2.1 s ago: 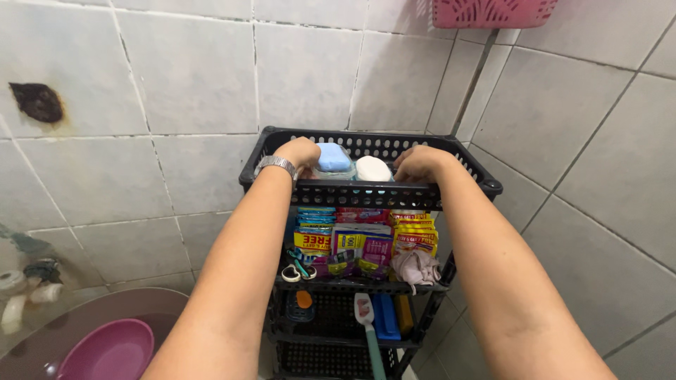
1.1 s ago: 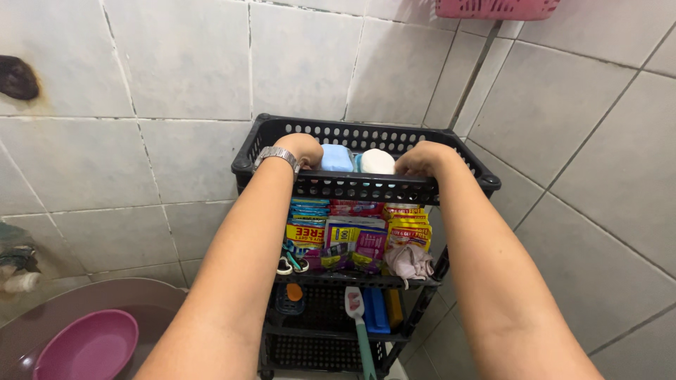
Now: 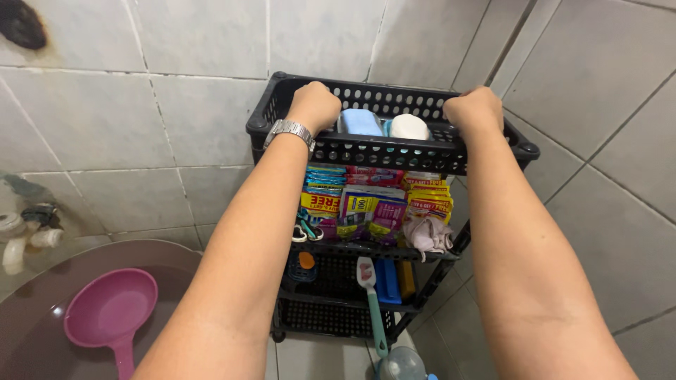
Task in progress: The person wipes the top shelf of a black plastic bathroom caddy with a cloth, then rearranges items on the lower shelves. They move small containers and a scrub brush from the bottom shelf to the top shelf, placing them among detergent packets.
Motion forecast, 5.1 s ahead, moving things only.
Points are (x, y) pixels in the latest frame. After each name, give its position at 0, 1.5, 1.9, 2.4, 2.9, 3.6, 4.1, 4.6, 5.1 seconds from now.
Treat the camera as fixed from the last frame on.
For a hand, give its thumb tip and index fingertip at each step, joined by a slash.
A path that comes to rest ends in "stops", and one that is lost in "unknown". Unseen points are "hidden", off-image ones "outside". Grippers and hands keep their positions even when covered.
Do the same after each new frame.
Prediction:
blue soap dish with orange soap: (303, 266) (303, 266) (303, 266) (303, 266) (303, 266) (303, 266) (305, 282) (305, 276) (306, 270)
left hand: (329, 101)/(329, 105) (366, 114)/(368, 112) (347, 250)/(360, 236) (322, 260)/(339, 240) (335, 256)/(328, 251) (341, 251)/(336, 241) (339, 252)/(333, 244) (340, 248)/(334, 241) (339, 246)/(331, 240)
right hand: (454, 112)/(460, 103) (430, 97)/(436, 108) (367, 208)/(368, 194) (348, 249)/(351, 238) (327, 277)/(327, 269) (327, 274)/(328, 262) (316, 282)/(315, 283) (307, 282)/(311, 286) (318, 278)/(317, 276)

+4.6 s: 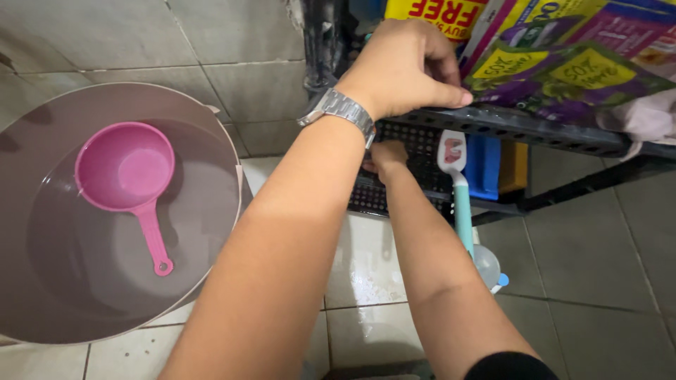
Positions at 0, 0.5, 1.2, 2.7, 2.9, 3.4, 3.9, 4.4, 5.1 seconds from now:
blue soap dish with orange soap: (372, 141) (375, 132) (422, 145) outside hidden hidden hidden hidden hidden
left hand: (462, 101)/(449, 85) (464, 96)/(445, 82) (471, 92)/(447, 72) outside outside unknown
right hand: (366, 142)/(370, 147) (382, 138)/(380, 136) (425, 154)/(424, 152) (661, 118)/(621, 112) outside unknown

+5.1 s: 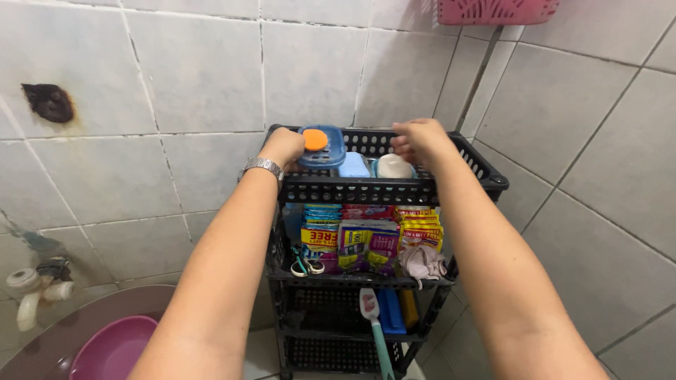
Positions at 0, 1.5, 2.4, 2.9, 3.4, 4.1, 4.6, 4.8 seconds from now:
blue soap dish with orange soap: (320, 147) (316, 167) (316, 167) (311, 174) (311, 174) (311, 174) hidden hidden
left hand: (301, 142)/(306, 146) (303, 158)/(299, 157) (305, 162)/(299, 158) (303, 144)/(296, 139) (324, 165)/(338, 147) (383, 183)/(399, 160) (348, 155)/(344, 132) (347, 159)/(342, 136)
right hand: (395, 124)/(397, 128) (420, 174)/(421, 175) (425, 172)/(406, 162) (432, 155)/(426, 143) (448, 107)/(452, 92) (431, 179)/(436, 159) (413, 248)/(413, 239) (413, 257)/(412, 245)

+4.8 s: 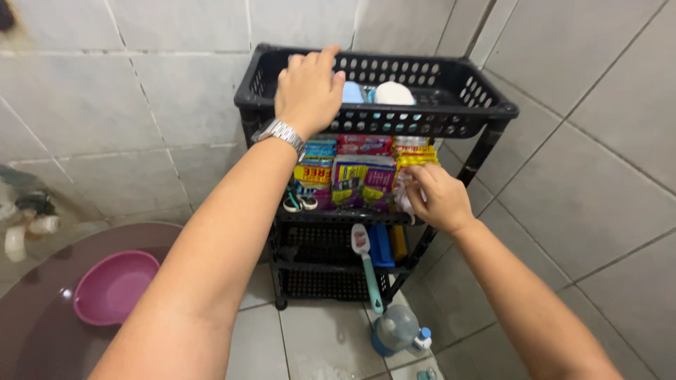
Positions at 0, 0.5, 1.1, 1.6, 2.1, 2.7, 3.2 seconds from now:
left hand: (341, 76)/(336, 49) (347, 83)/(338, 72) (390, 180)/(408, 165) (402, 289)/(419, 278) (407, 316)/(419, 308) (399, 356)/(408, 339) (395, 356)/(395, 332)
right hand: (407, 183)/(407, 171) (392, 219)/(393, 210) (425, 279)/(427, 270) (429, 324)/(435, 312) (417, 342)/(421, 343) (408, 330)/(405, 335) (406, 334)/(404, 335)

